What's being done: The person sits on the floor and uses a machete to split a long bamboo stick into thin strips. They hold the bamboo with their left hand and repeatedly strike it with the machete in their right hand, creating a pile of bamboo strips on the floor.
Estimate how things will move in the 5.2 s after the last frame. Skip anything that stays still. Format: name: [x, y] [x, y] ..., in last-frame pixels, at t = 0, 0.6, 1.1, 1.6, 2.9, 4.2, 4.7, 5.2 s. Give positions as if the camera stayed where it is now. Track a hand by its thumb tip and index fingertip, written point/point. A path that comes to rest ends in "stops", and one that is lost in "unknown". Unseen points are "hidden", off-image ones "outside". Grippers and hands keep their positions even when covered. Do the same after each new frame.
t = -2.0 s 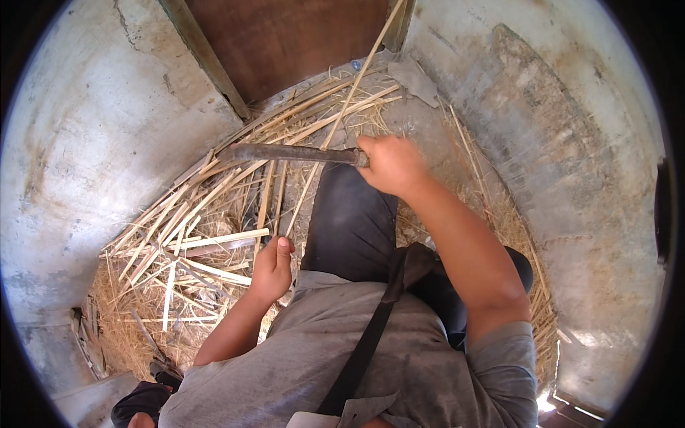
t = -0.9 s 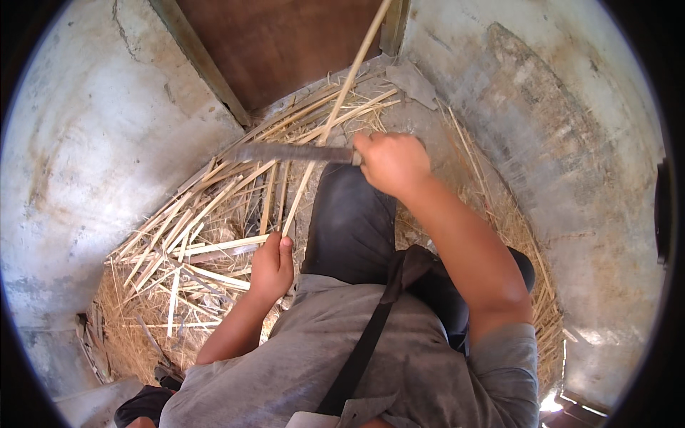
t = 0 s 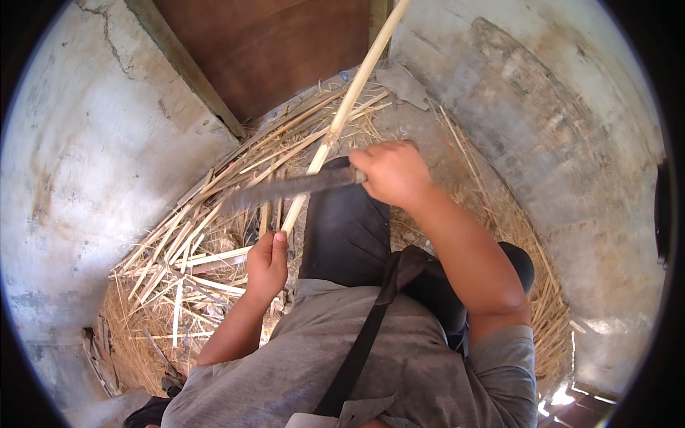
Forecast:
steel machete: [303, 184] [319, 158] [317, 165] [315, 192] [448, 119] [476, 138] [473, 121] [431, 118]
long pale bamboo strip: [330, 139] [331, 140] [340, 142] [334, 146] [382, 194] [408, 197] [428, 176] [419, 172]
left hand: [281, 233]/[284, 247] [279, 240]/[281, 251] [286, 240]/[287, 252] [284, 244]/[287, 256] [271, 276]/[270, 290] [254, 255]/[249, 238] [327, 240]/[318, 225] [331, 238]/[308, 232]
right hand: [368, 171]/[365, 162] [388, 166]/[384, 149] [385, 169]/[383, 156] [381, 182]/[378, 168] [441, 171]/[445, 167] [452, 181]/[452, 177] [460, 170]/[458, 162] [437, 172]/[435, 162]

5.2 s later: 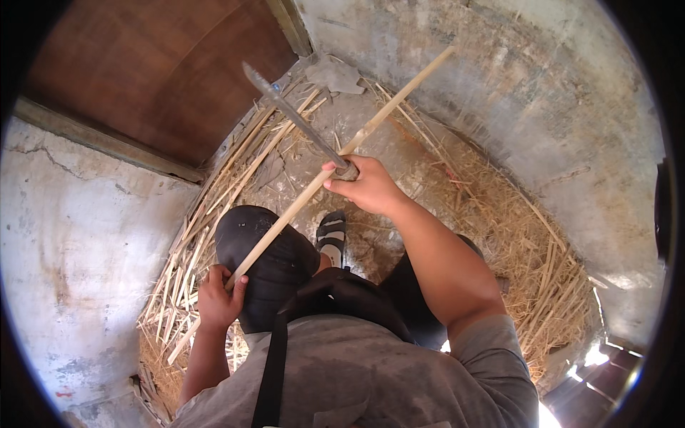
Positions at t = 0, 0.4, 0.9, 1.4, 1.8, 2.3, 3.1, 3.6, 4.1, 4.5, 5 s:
steel machete: [305, 128] [315, 130] [320, 145] [299, 174] [293, 194] [294, 193] [309, 176] [307, 179] [328, 165] [325, 161] [330, 160]
long pale bamboo strip: [311, 189] [308, 191] [292, 190] [299, 201] [300, 198] [294, 201] [302, 197] [305, 190] [306, 197] stops
left hand: [245, 277]/[227, 275] [245, 281]/[231, 282] [233, 280]/[228, 277] [232, 264]/[229, 265] [238, 259]/[236, 273] [240, 265]/[238, 277] [239, 264]/[235, 275] [238, 266]/[234, 276] [235, 272]/[234, 286] [236, 266]/[234, 287] [236, 264]/[234, 287]
right hand: [327, 184]/[328, 171] [341, 186]/[355, 174] [346, 190]/[361, 171] [338, 208]/[349, 192] [334, 220]/[343, 206] [339, 220]/[346, 201] [350, 206]/[351, 192] [350, 206]/[349, 193] [369, 193]/[371, 181] [366, 192]/[367, 179] [371, 190]/[376, 176]

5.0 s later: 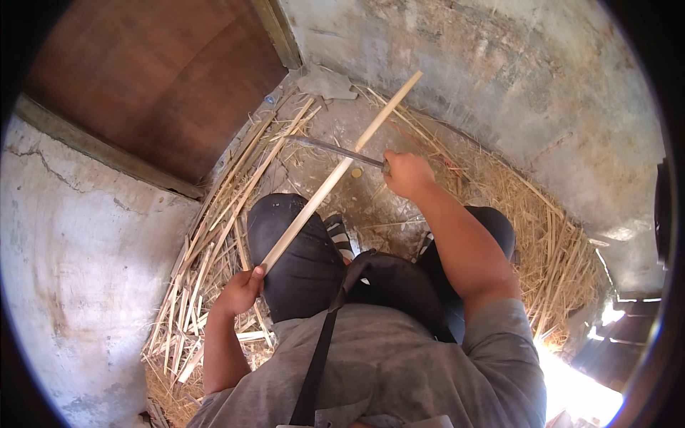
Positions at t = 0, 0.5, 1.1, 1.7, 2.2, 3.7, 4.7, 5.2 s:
steel machete: [345, 152] [324, 187] [322, 188] [313, 212] [314, 207] [344, 159] [341, 157] [327, 186]
left hand: [261, 264]/[258, 293] [260, 268]/[259, 294] [259, 268]/[257, 294] [259, 270]/[256, 291] [259, 276]/[256, 298] [260, 287]/[260, 306] [261, 286]/[256, 293] [267, 286]/[253, 294]
right hand: [387, 176]/[390, 163] [378, 184]/[373, 173] [378, 180]/[376, 168] [371, 192]/[366, 181] [368, 199]/[364, 190] [390, 174]/[387, 165] [385, 179]/[386, 167] [378, 191]/[372, 179]

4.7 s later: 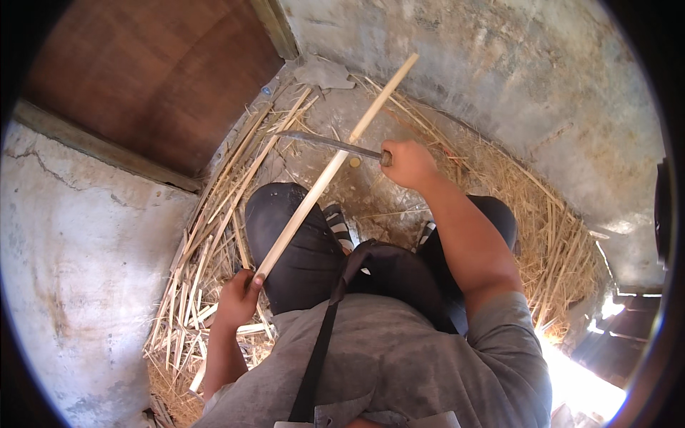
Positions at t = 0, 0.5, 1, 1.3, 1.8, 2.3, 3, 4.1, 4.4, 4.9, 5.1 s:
steel machete: [340, 144] [326, 174] [321, 184] [373, 118] [351, 143] [357, 145] [352, 145] [376, 126] [369, 139] [345, 167] [372, 133]
right hand: [385, 167]/[386, 155] [378, 179]/[372, 167] [373, 180]/[364, 168] [403, 143]/[408, 132] [392, 170]/[386, 156] [399, 171]/[393, 160] [397, 171]/[394, 161] [392, 155]/[397, 141] [383, 168]/[385, 150] [372, 189]/[365, 170] [387, 163]/[391, 147]

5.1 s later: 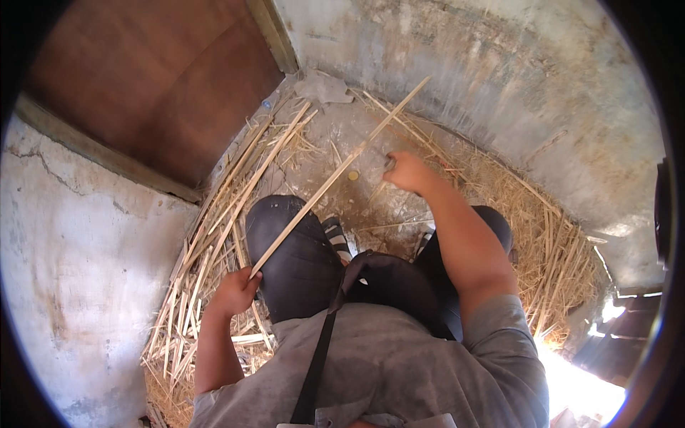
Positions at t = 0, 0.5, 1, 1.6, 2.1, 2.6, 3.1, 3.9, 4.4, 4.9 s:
steel machete: [369, 148] [375, 131] [355, 149] [374, 149] [371, 153] [381, 140] [382, 142] [326, 182] [332, 169] [347, 141]
right hand: [384, 176]/[387, 161] [385, 170]/[392, 158] [381, 182]/[383, 168] [399, 168]/[402, 157] [392, 176]/[392, 160] [397, 171]/[399, 161] [400, 170]/[399, 160] [379, 194]/[373, 185] [380, 191]/[374, 182] [388, 174]/[386, 163]

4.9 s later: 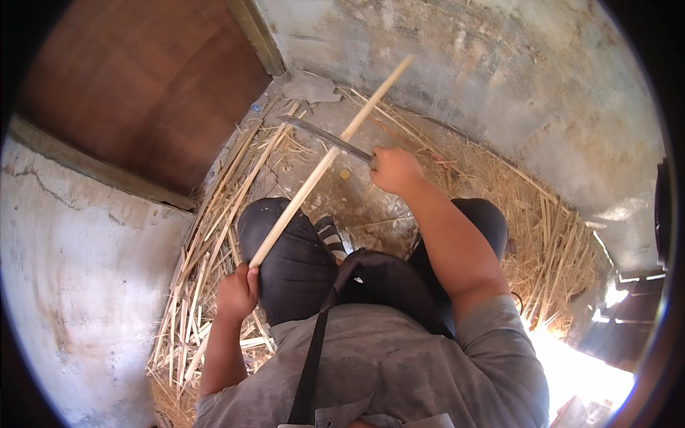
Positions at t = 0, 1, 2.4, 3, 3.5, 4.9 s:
steel machete: [335, 140] [320, 177] [327, 156] [296, 212] [333, 139] [356, 130]
long pale bamboo strip: [314, 179] [310, 189] [307, 192] [305, 189] [309, 181] [304, 186]
left hand: [255, 268]/[247, 277] [248, 282]/[237, 291] [246, 281]/[236, 291] [254, 282]/[242, 291] [256, 276]/[246, 283] [246, 287]/[236, 297]
right hand: [377, 172]/[375, 160] [367, 184]/[364, 173] [372, 180]/[373, 167] [346, 207]/[344, 194] [378, 165]/[380, 153] [385, 159]/[385, 145]

